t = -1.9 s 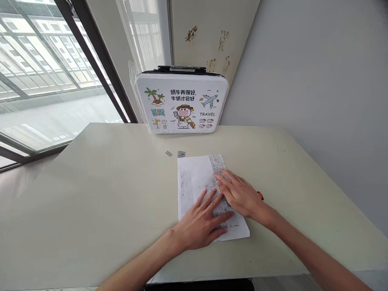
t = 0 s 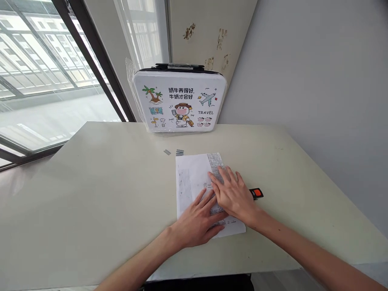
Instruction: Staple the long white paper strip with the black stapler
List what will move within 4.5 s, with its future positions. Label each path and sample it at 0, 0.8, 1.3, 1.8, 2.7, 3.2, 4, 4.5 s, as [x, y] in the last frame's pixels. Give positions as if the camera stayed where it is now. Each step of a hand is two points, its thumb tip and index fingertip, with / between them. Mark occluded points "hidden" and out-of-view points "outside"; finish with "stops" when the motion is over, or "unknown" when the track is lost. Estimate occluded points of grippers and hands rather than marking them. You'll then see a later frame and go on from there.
long white paper strip: [207, 192] [197, 204] [252, 199] [296, 191] [293, 194] stops
black stapler: [246, 196] [270, 197] [297, 198] [292, 190] [215, 172] [215, 172] [201, 185] [211, 173]
left hand: [224, 226]/[236, 211] [178, 233]/[188, 209] [235, 236]/[243, 212] [291, 223]/[290, 206] [176, 167]/[178, 173] [166, 163]/[168, 167] [173, 171]/[185, 169] [174, 169]/[179, 168]
right hand: [213, 184]/[209, 173] [269, 199]/[266, 192] [296, 199]/[297, 194] [292, 190]/[292, 186] [230, 161]/[221, 164] [226, 164]/[220, 167] [201, 192]/[191, 192] [216, 179]/[207, 173]

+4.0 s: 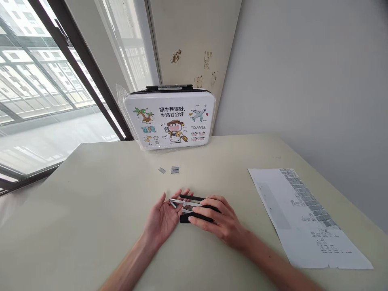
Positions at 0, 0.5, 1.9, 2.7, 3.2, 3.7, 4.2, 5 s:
black stapler: [199, 210] [208, 196] [175, 174] stops
strip of staples: [173, 204] [167, 200] [178, 211] [318, 192] [320, 195] stops
left hand: [170, 193]/[182, 190] [170, 192]/[175, 190] [174, 196]/[189, 198] [185, 199]/[200, 209] [187, 201]/[194, 215] [191, 218]/[183, 228] [193, 219]/[184, 229] [190, 218]/[181, 227]
right hand: [199, 218]/[187, 221] [214, 201]/[204, 198] [181, 212]/[176, 207] [320, 193]/[321, 194] [273, 208]/[268, 205] [228, 235]/[223, 239] [228, 236]/[224, 240] [305, 216]/[300, 199]

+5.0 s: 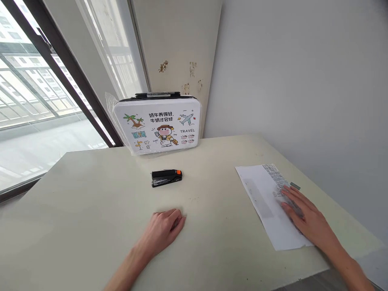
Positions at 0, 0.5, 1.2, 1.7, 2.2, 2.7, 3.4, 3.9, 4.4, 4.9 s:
long white paper strip: [276, 204] [272, 205] [174, 243] [172, 247] [168, 232] stops
black stapler: [167, 177] [167, 177] [167, 177] [168, 177] [214, 186] [222, 197] stops
strip of staples: hidden hidden hidden hidden [167, 175] [167, 175] [167, 175] [167, 175] [172, 176] [188, 187]
left hand: [183, 218]/[175, 228] [183, 218]/[174, 228] [191, 233]/[196, 208] [189, 229]/[196, 210] [186, 225]/[193, 207] [179, 219]/[188, 204] [207, 202]/[206, 201] [170, 174]/[168, 174] [171, 173]/[175, 172] [193, 187]/[195, 200]
right hand: [285, 206]/[281, 192] [278, 210]/[274, 192] [207, 204]/[199, 189] [172, 177]/[170, 171] [222, 186]/[219, 180] [237, 188]/[229, 184] [230, 199]/[227, 193] stops

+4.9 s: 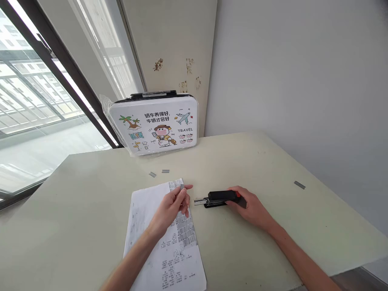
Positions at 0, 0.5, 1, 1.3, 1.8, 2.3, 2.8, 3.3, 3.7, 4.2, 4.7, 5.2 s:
long white paper strip: [162, 235] [162, 235] [162, 235] [162, 235] [162, 235] [162, 235] [160, 240] [165, 256] [184, 240] [191, 234] stops
black stapler: [223, 198] [224, 197] [224, 197] [224, 197] [224, 199] [221, 199] [217, 203] [223, 232] [229, 233] [224, 233] stops
strip of staples: [183, 188] [195, 193] [201, 200] [201, 201] hidden hidden hidden hidden hidden hidden hidden hidden
left hand: [188, 189]/[191, 202] [194, 196]/[198, 190] [200, 203]/[204, 200] [201, 205]/[202, 201] [212, 208]/[207, 203] [199, 207]/[198, 199] outside/[182, 245] outside outside/[214, 275] [190, 285]/[222, 267] [193, 284]/[224, 268] [195, 283]/[222, 266]
right hand: [228, 200]/[226, 194] [228, 200]/[226, 193] [228, 200]/[226, 193] [229, 200]/[227, 193] [228, 200]/[225, 194] [232, 193]/[225, 191] [212, 190]/[212, 202] [221, 215]/[221, 230] [218, 212]/[217, 226] [207, 204]/[203, 201] stops

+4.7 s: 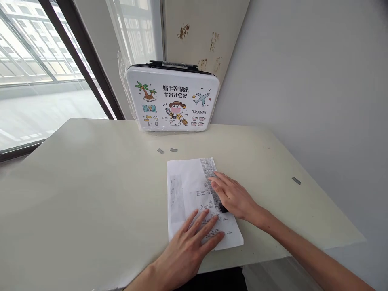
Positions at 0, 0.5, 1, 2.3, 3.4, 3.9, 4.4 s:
long white paper strip: [200, 202] [198, 202] [199, 201] [199, 205] [230, 198] [267, 173] [268, 176]
black stapler: [230, 206] [230, 206] [229, 206] [233, 208] [281, 201] [283, 195] [256, 184]
left hand: [194, 245]/[225, 235] [196, 245]/[223, 234] [195, 246]/[223, 233] [196, 247]/[224, 237] [208, 226]/[217, 204] [261, 198]/[259, 181] [221, 179]/[225, 172]
right hand: [213, 183]/[208, 180] [215, 182]/[210, 179] [214, 183]/[209, 178] [219, 181]/[211, 174] [283, 203]/[277, 198] [282, 201]/[281, 193] [256, 188]/[253, 183]

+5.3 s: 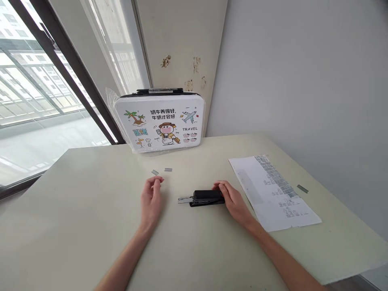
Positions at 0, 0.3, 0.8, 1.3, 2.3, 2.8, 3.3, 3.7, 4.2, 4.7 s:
black stapler: [208, 197] [208, 198] [204, 204] [208, 192] [169, 175] stops
strip of staples: [186, 200] [185, 197] [179, 202] [177, 200] [174, 198] [204, 190] [302, 192] stops
left hand: [159, 180]/[163, 181] [166, 181]/[173, 183] [173, 188]/[184, 187] [192, 205]/[192, 185] [165, 187]/[174, 182] [174, 187]/[186, 186] [177, 188]/[182, 188] [179, 191]/[169, 203] [173, 206]/[154, 211] [171, 207]/[156, 211]
right hand: [222, 185]/[214, 187] [212, 202]/[208, 195] [211, 213]/[195, 211] [216, 198]/[208, 190] [180, 184]/[178, 179] [207, 191]/[205, 191] [306, 194]/[306, 196] [238, 199]/[234, 199] [212, 197]/[212, 204] [212, 198]/[212, 205]

